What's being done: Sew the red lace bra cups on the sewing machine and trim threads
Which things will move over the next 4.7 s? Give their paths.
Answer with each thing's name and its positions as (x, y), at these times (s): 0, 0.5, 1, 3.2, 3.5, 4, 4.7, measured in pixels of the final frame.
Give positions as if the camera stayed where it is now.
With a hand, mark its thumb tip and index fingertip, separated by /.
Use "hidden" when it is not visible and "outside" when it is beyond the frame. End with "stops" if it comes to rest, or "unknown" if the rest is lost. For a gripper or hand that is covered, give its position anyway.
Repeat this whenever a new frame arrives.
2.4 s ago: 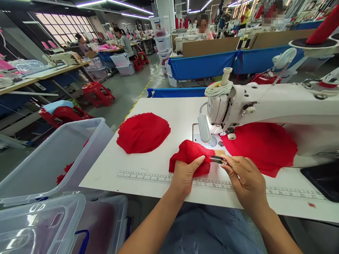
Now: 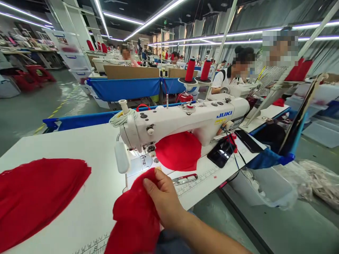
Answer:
red lace bra cup: (136, 217) (116, 250) (107, 228) (133, 210) (132, 214) (130, 219) (128, 220)
red-handled thread snips: (184, 179) (184, 179) (184, 179) (154, 173) (153, 175) (151, 179) (149, 187)
right hand: (140, 179)/(141, 185) outside (155, 189)/(149, 183) (138, 181)/(143, 181) (137, 185)/(141, 183) (138, 187)/(143, 189) unknown

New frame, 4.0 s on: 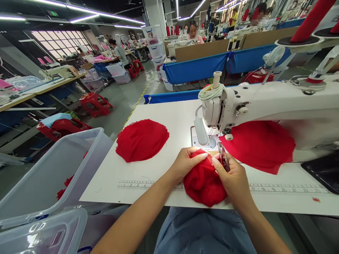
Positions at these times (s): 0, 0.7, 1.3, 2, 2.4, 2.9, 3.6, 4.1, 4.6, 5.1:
red-handled thread snips: (224, 157) (221, 162) (219, 166) (218, 165) (218, 163) (216, 163) (230, 163) (228, 158) (263, 164) (224, 163)

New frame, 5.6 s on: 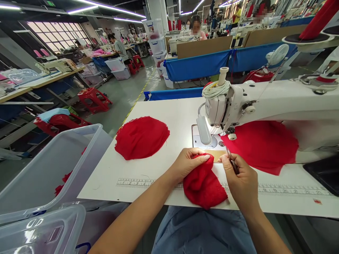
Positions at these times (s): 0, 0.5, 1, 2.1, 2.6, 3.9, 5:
red-handled thread snips: (232, 160) (232, 159) (252, 184) (231, 156) (234, 161) (241, 158) (256, 164)
left hand: (213, 157)/(211, 161) (212, 158)/(210, 160) (219, 167)/(212, 162) (220, 175)/(205, 162) (215, 166)/(213, 164) (203, 157)/(205, 158) (210, 158)/(208, 160)
right hand: (221, 157)/(219, 162) (219, 158)/(218, 163) (235, 180)/(240, 184) (219, 156)/(218, 156) (218, 165)/(221, 165) (226, 157)/(227, 163) (245, 157)/(242, 159)

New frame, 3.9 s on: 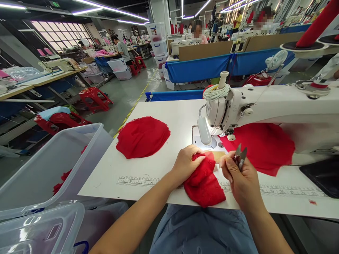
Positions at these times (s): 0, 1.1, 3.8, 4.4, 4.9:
red lace bra cup: (204, 181) (203, 182) (195, 186) stops
red-handled thread snips: (239, 158) (254, 163) (280, 215) (267, 196) (259, 185)
left hand: (203, 156)/(204, 158) (210, 157)/(208, 159) (199, 146)/(193, 151) (198, 144)/(194, 151) (201, 147)/(200, 151)
right hand: (225, 156)/(226, 162) (243, 157)/(240, 159) (262, 213)/(256, 216) unknown

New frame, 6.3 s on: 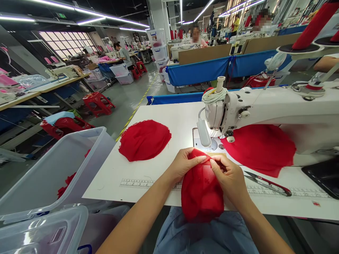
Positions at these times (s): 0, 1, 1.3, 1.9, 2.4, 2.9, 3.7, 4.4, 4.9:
red lace bra cup: (202, 186) (202, 187) (202, 188) (211, 187) (214, 189) (215, 187) (220, 186) (220, 187) (227, 189)
left hand: (209, 157)/(205, 159) (209, 158)/(207, 162) (210, 160)/(208, 163) (210, 166)/(206, 160) (206, 158)/(201, 162) (205, 159)/(204, 163) (217, 166)/(216, 160) (219, 166)/(219, 159) (217, 166)/(216, 166)
right hand: (211, 160)/(207, 163) (213, 158)/(208, 159) (211, 159)/(206, 159) (221, 157)/(218, 158) (229, 164)/(228, 156) (228, 189)/(215, 184) (217, 172)/(217, 165) (223, 164)/(219, 159) (235, 167)/(231, 174)

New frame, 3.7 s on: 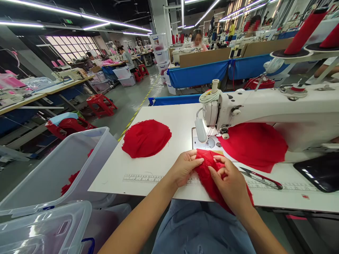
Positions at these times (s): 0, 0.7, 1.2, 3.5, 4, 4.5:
red lace bra cup: (215, 179) (215, 179) (221, 180) (208, 174) (204, 172) (205, 178)
right hand: (212, 166)/(213, 160) (218, 159)/(215, 155) (228, 160)/(224, 167) (211, 177)/(209, 179) (205, 180)/(208, 179) (212, 170)/(210, 173)

